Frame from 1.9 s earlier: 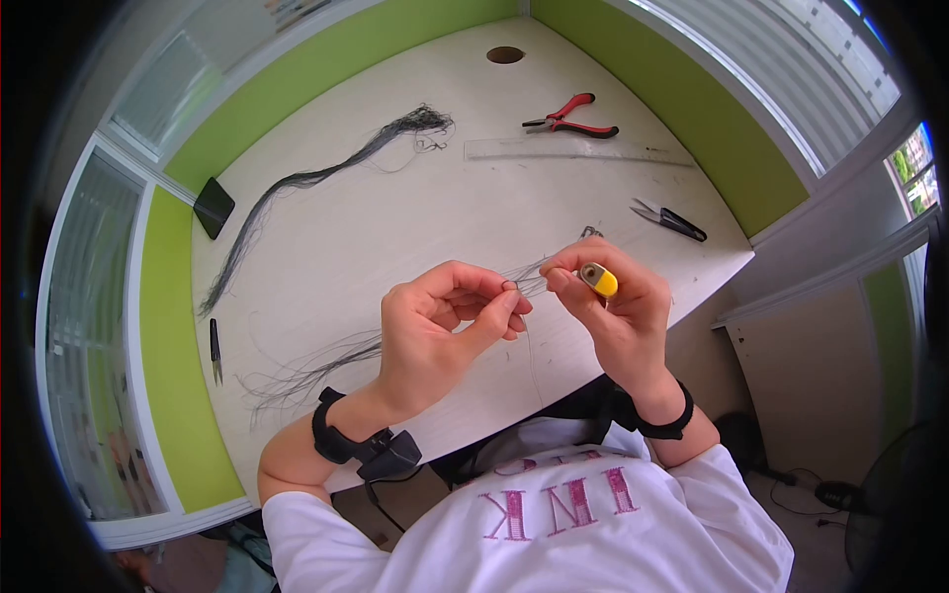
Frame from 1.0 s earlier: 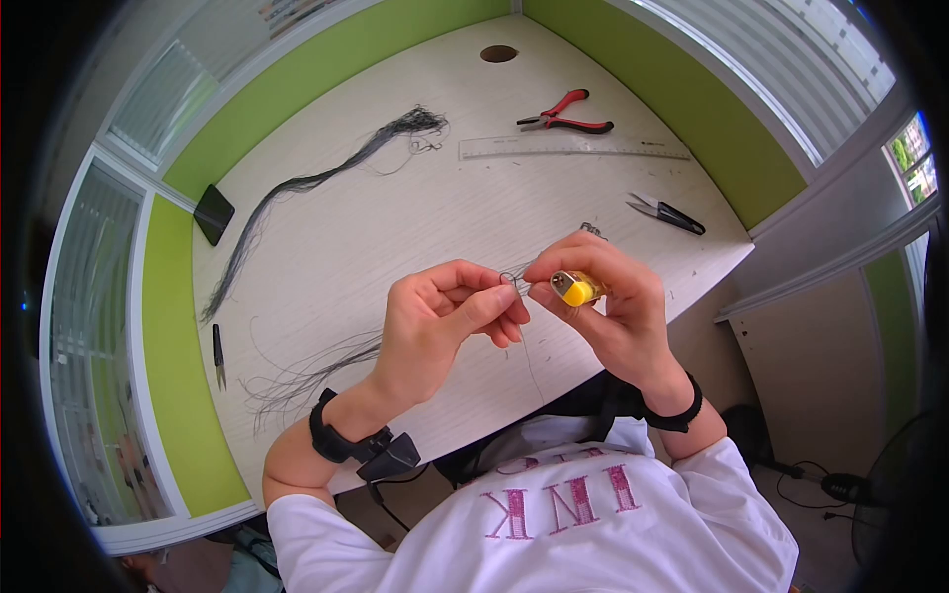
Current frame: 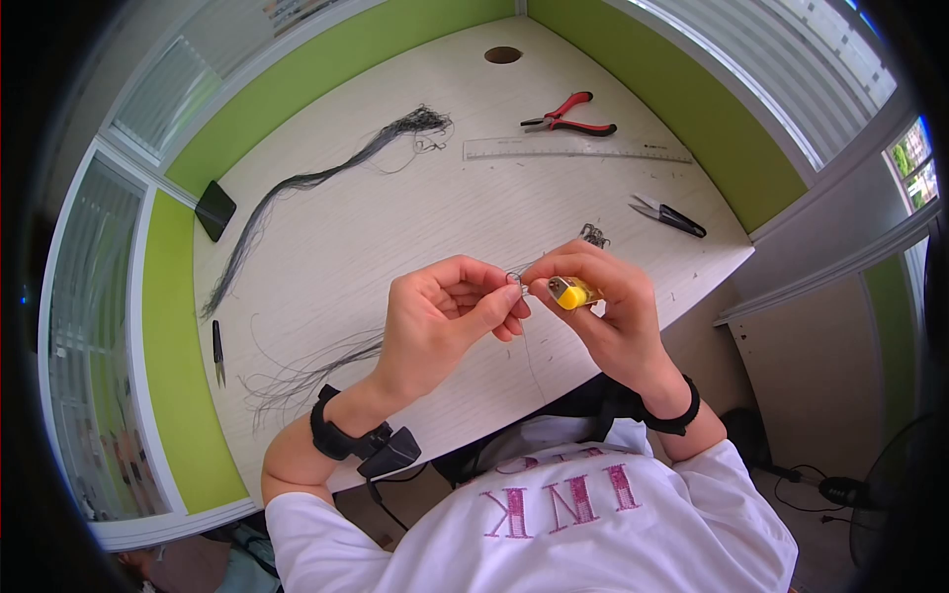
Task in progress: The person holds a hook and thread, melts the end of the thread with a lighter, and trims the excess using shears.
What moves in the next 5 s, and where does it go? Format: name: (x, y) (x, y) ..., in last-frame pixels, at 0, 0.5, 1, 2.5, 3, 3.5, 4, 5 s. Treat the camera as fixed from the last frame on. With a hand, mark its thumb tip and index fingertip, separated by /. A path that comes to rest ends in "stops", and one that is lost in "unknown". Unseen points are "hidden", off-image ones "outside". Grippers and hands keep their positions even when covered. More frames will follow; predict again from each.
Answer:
yellow lighter: (574, 294) (552, 301) (573, 282) (587, 295) (594, 315) (584, 325) stops
fishing hook with thread: (517, 285) (518, 291) (520, 292) (532, 304) (543, 305) (535, 302) stops
left hand: (509, 294)/(515, 286) (513, 300)/(515, 295) (514, 299)/(517, 295) (521, 311)/(535, 313) (525, 310)/(535, 323) (519, 317)/(522, 304) stops
right hand: (547, 297)/(537, 278) (540, 314)/(537, 286) (558, 298)/(550, 278) (561, 304)/(538, 290) (570, 300)/(552, 291) (557, 306)/(547, 289) (557, 309)/(557, 293) (549, 309)/(558, 296)

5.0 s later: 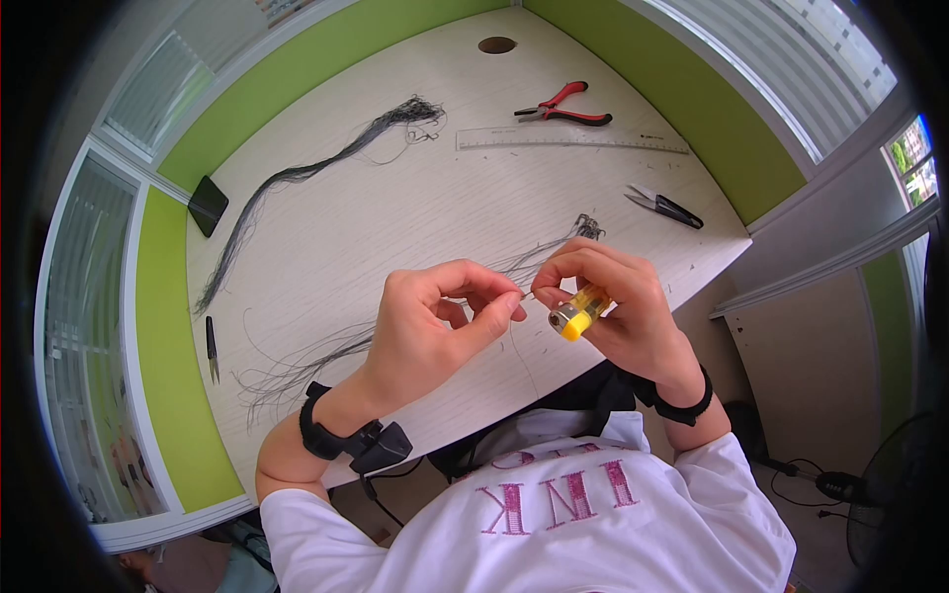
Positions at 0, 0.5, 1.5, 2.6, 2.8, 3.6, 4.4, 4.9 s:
yellow lighter: (580, 311) (578, 308) (570, 329) (584, 310) (633, 255) (609, 217) (648, 206) (655, 210)
fishing hook with thread: (526, 295) (526, 295) (525, 299) (530, 292) (580, 242) (580, 225) hidden hidden
left hand: (507, 306)/(513, 294) (507, 306)/(509, 295) (515, 312)/(512, 302) (518, 309)/(518, 288) (518, 327)/(525, 330) (264, 373)/(262, 373) (311, 220)/(306, 217) (413, 138)/(412, 134)
right hand: (543, 301)/(551, 288) (541, 300)/(549, 288) (548, 311)/(545, 292) (559, 308)/(552, 280) (592, 264)/(593, 244) (598, 226)/(603, 219) (617, 203)/(620, 200) (632, 199)/(634, 193)

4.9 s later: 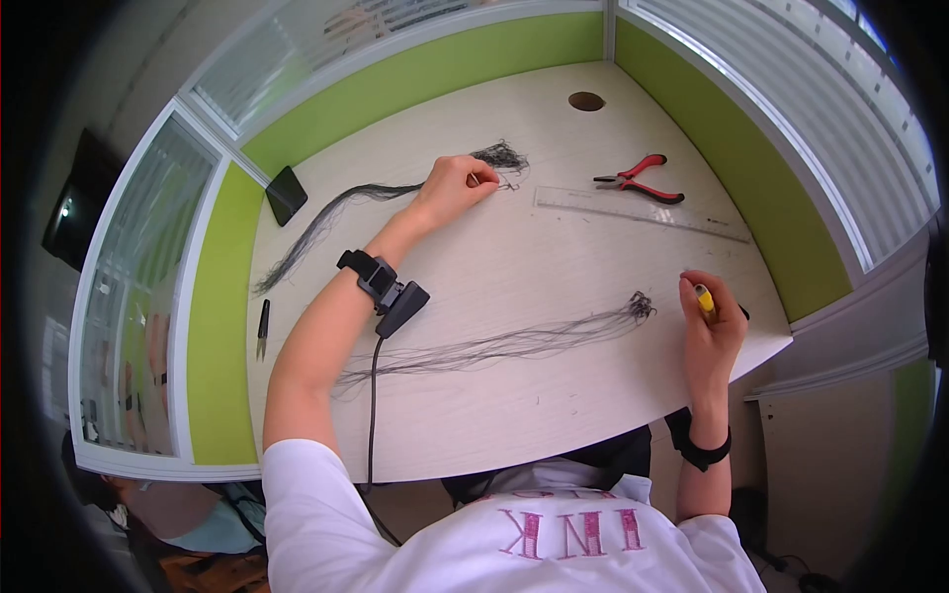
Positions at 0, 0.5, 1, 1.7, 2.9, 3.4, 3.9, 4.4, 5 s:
yellow lighter: (704, 301) (704, 302) (704, 302) (685, 334) (688, 368) (645, 377) (644, 380) (633, 375) (648, 361)
fishing hook with thread: hidden (505, 177) (460, 106) (613, 298) (616, 358) (594, 349) (588, 345) (583, 351) (573, 341)
left hand: (495, 185)/(494, 180) (494, 184)/(492, 180) (452, 112)/(454, 106) (595, 307)/(598, 297) (530, 343)/(539, 345) (580, 360)/(585, 361) (574, 360)/(573, 351) (567, 364)/(574, 353) (562, 353)/(565, 348)
right hand: (686, 287)/(688, 282) (684, 288)/(687, 284) (685, 288)/(687, 284) (641, 321)/(640, 306) (637, 357)/(633, 358) (608, 352)/(610, 344) (598, 350)/(601, 345) (592, 356)/(596, 352) (601, 345)/(604, 342)

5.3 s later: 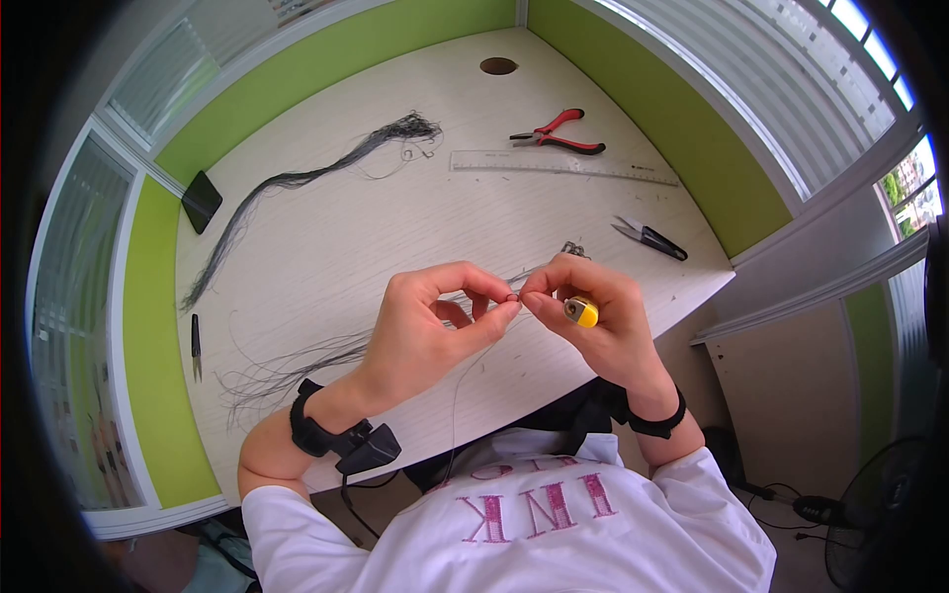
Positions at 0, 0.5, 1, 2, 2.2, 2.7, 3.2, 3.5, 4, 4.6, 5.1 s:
yellow lighter: (581, 311) (588, 303) (632, 263) (637, 275) stops
black-handled thread shears: (652, 239) (652, 239) (652, 239) (551, 298) (520, 315) (511, 313) (513, 310) stops
fishing hook with thread: (516, 296) (508, 293) (508, 289) (496, 279) (484, 286) (483, 295) (490, 294) (495, 294) (492, 301) (495, 296) (496, 293)
left hand: (503, 311)/(506, 303) (503, 306)/(506, 298) (505, 298)/(505, 293) (490, 292)/(491, 282) (484, 296)/(477, 292) (483, 306)/(475, 303) (481, 309)/(477, 304) (485, 310)/(483, 303) (491, 315)/(481, 307) (488, 311)/(481, 306) (487, 307)/(480, 304)
right hand: (530, 305)/(535, 299) (544, 293)/(546, 288) (635, 272)/(648, 252) (567, 299)/(534, 308) (537, 307)/(507, 335) (532, 314)/(505, 342) (530, 317)/(508, 335) (540, 314)/(520, 346) (541, 315)/(519, 354) unknown

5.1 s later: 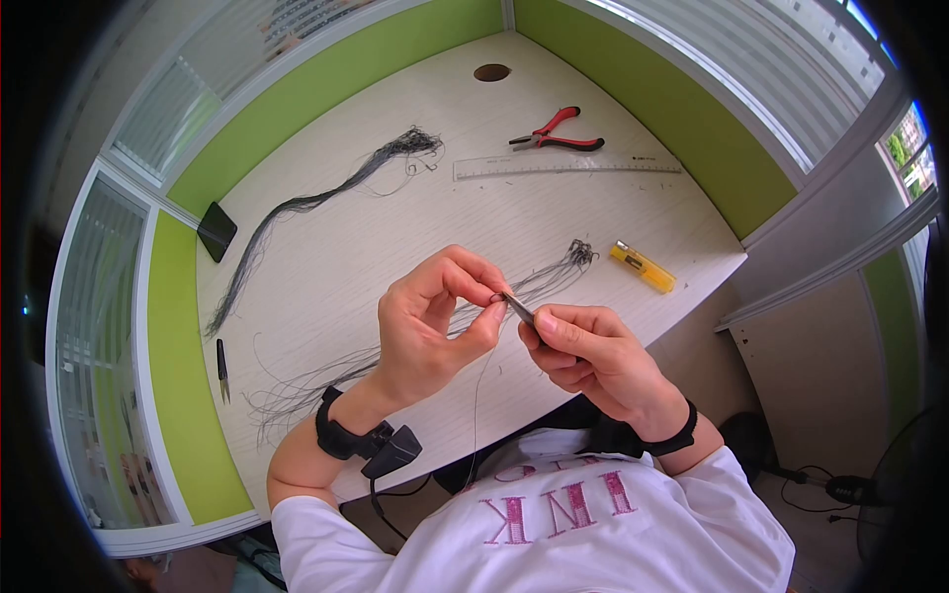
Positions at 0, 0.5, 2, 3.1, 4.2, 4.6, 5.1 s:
black-handled thread shears: (523, 313) (520, 309) (566, 284) (654, 236) stops
fishing hook with thread: (500, 296) (497, 294) (500, 292) (516, 303) (520, 303) (517, 301) (527, 297)
left hand: (493, 311)/(484, 308) (498, 310)/(488, 307) (500, 307)/(495, 305) (515, 315)/(508, 309) (515, 314)/(514, 295) (513, 316)/(511, 290) (520, 312)/(520, 293)
right hand: (545, 310)/(528, 350) (539, 309)/(526, 345) (588, 274)/(565, 304) (531, 308)/(531, 297) (537, 309)/(546, 302) stops

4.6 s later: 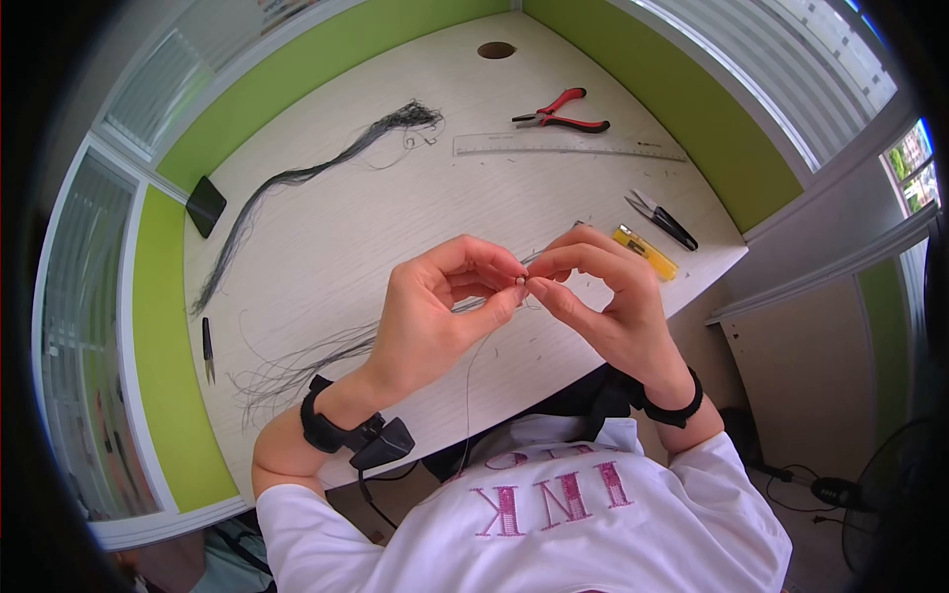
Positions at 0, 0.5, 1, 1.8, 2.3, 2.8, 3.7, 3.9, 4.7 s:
yellow lighter: (647, 254) (647, 254) (647, 254) (647, 254) (635, 252) (585, 275) (571, 278) (567, 291) (547, 295)
right hand: (541, 289)/(546, 277) (545, 286)/(547, 277) (536, 288)/(545, 284) (542, 286)/(553, 281) (638, 261)/(645, 239) (560, 287)/(552, 268) (562, 282)/(545, 287) (583, 254)/(548, 312) (561, 257)/(542, 324)

